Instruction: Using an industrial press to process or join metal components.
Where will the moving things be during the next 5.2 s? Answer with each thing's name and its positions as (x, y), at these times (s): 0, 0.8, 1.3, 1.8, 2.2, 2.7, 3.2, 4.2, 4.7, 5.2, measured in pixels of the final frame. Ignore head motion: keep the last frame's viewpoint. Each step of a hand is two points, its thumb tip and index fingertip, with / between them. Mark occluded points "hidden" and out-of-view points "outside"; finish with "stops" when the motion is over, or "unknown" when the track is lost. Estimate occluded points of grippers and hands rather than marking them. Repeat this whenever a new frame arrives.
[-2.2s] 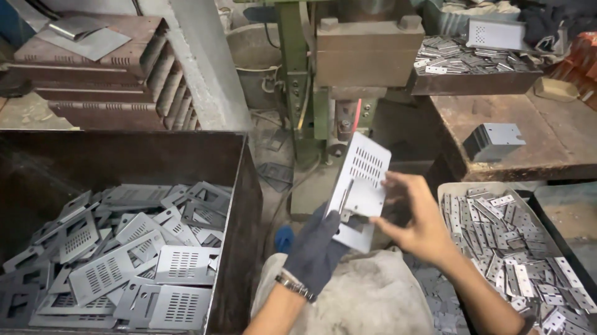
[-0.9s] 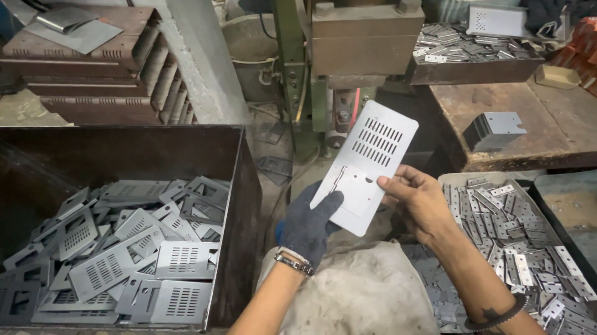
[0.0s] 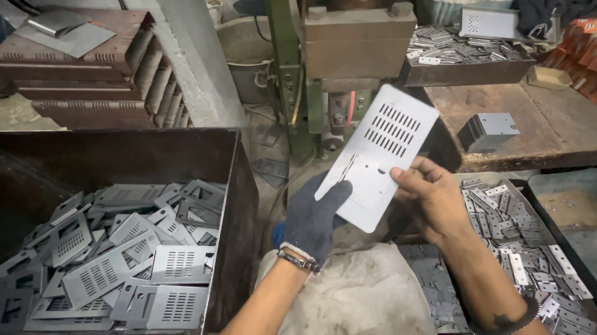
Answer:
grey vented metal panel: (377, 157) (354, 126) (356, 119) (352, 120) (354, 119) (367, 108) (544, 170) (493, 164) hidden hidden
small square metal flap: (366, 182) (353, 131) (351, 122) (351, 123) (353, 120) (359, 114) (500, 180) (453, 180) hidden hidden
grey vented metal panel: (185, 263) (185, 263) (185, 263) (185, 263) (185, 263) (185, 263) (185, 263) (185, 263) (192, 251) (174, 241)
left hand: (344, 185)/(348, 173) (328, 132)/(326, 126) (333, 147)/(322, 124) (336, 144)/(322, 119) (338, 137)/(323, 112) (314, 149)/(307, 136) (213, 220)/(203, 209) (222, 245)/(212, 231) (203, 248)/(192, 237) (198, 263)/(195, 242)
right hand: (395, 171)/(396, 165) (377, 114)/(378, 111) (381, 107)/(379, 104) (380, 103)/(383, 103) (385, 97)/(381, 94) (399, 96)/(394, 92) (548, 202)/(555, 187) (498, 197)/(505, 178) unknown

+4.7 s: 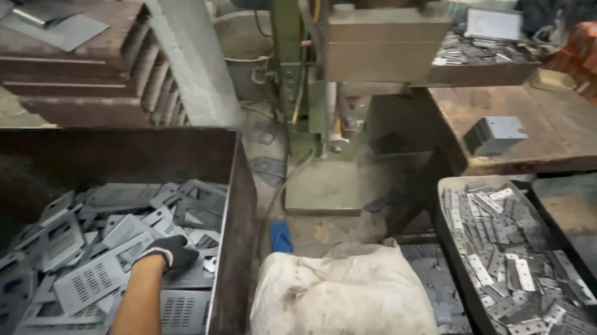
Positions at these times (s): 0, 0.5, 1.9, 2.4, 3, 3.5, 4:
grey vented metal panel: (189, 270) (168, 263) (193, 234) (154, 180) (338, 227) stops
small metal hinge: hidden hidden hidden (486, 236) (349, 188) (354, 193) (349, 191)
left hand: (197, 255)/(184, 243) (192, 271)/(188, 249) (190, 251)/(182, 246) (119, 164)/(144, 150) (326, 169)/(331, 184) (334, 168)/(335, 178) (335, 170)/(341, 189)

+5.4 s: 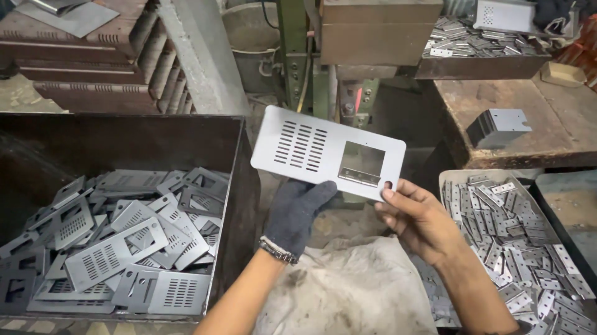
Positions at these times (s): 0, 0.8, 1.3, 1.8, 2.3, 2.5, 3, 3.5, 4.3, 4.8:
grey vented metal panel: (329, 153) (325, 150) (325, 128) (322, 88) (320, 90) (323, 89) (333, 91) (320, 87) (302, 91) (306, 292)
small metal hinge: (359, 177) (358, 170) (361, 145) (353, 93) (354, 102) (357, 101) (366, 99) (349, 95) hidden hidden
left hand: (329, 185)/(330, 168) (323, 183)/(325, 171) (322, 157)/(319, 138) (321, 103)/(319, 98) (314, 105)/(314, 103) (293, 103)/(294, 100) (306, 104)/(305, 102) (289, 102)/(290, 102) (290, 110)/(291, 105) (288, 279)/(294, 272)
right hand: (388, 192)/(385, 188) (391, 185)/(387, 180) (397, 158)/(394, 157) (389, 102)/(388, 105) (389, 101)/(387, 105) (393, 103)/(391, 106) (407, 104)/(408, 108) (392, 107)/(392, 110) (483, 121)/(499, 121) (493, 131)/(536, 127)

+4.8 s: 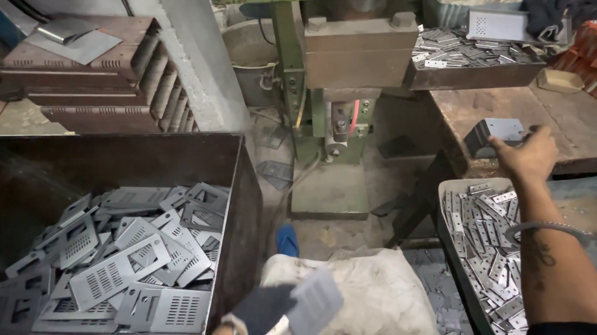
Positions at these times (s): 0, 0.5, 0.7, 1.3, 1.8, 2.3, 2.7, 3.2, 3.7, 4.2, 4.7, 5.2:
grey vented metal panel: (308, 307) (306, 274) (305, 260) (367, 189) (367, 199) (370, 201) (367, 200) stops
small metal hinge: hidden hidden (288, 276) (348, 205) (342, 209) stops
small square metal flap: (505, 129) (492, 121) (424, 142) (375, 218) (366, 224) (361, 226) (357, 226) (358, 224) stops
right hand: (492, 141)/(535, 136) (485, 139)/(523, 131) (428, 167)/(466, 149) (377, 242)/(395, 206) (399, 211)/(398, 199) (388, 212)/(390, 200) stops

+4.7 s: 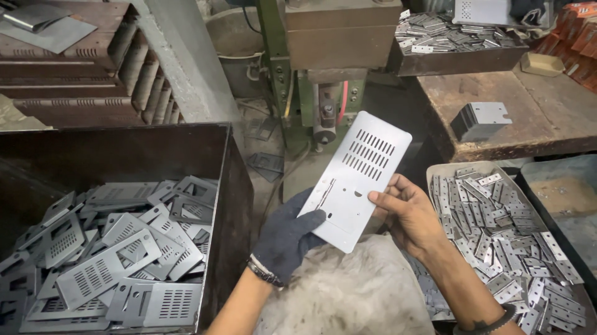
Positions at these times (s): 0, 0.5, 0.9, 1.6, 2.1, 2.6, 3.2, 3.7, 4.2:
grey vented metal panel: (355, 181) (354, 181) (354, 180) (369, 132) (344, 116) (339, 117) (342, 113) (346, 107) (346, 107)
small metal hinge: (326, 195) (324, 194) (324, 194) (338, 140) (318, 117) (316, 118) (320, 113) (325, 108) (326, 109)
small square metal flap: (344, 205) (343, 204) (343, 205) (360, 151) (341, 123) (339, 122) (343, 115) (347, 110) (348, 111)
left hand: (317, 213)/(327, 192) (316, 214)/(324, 190) (318, 215)/(323, 191) (336, 162)/(343, 143) (320, 130)/(322, 123) (322, 145)/(312, 120) (328, 134)/(311, 108) (335, 126)/(307, 100) (338, 126)/(313, 103)
right hand: (374, 193)/(375, 181) (371, 195)/(374, 182) (372, 195)/(374, 182) (391, 138)/(393, 126) (368, 104)/(363, 96) (368, 102)/(368, 96) (371, 93)/(367, 85) (377, 80)/(372, 78) (377, 79)/(371, 75)

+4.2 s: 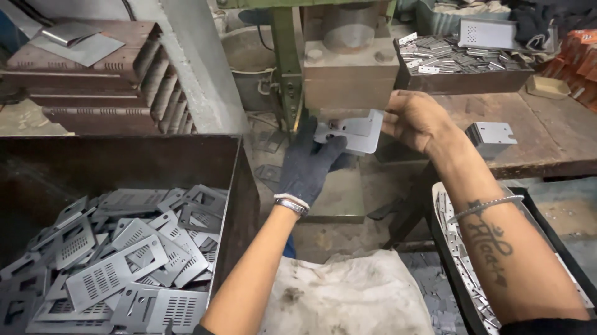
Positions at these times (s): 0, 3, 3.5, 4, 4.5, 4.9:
grey vented metal panel: (117, 272) (154, 162) (305, 184) (317, 241) (248, 176) (264, 181)
left hand: (344, 141)/(321, 118) (132, 195)/(138, 186) (294, 214)/(293, 208) (290, 229)/(316, 216) (253, 189)/(261, 174) (267, 201)/(269, 186)
right hand: (382, 97)/(377, 93) (498, 228)/(484, 218) (346, 187)/(338, 185) (322, 209)/(314, 212) (484, 216)/(499, 207) (486, 242)/(492, 236)

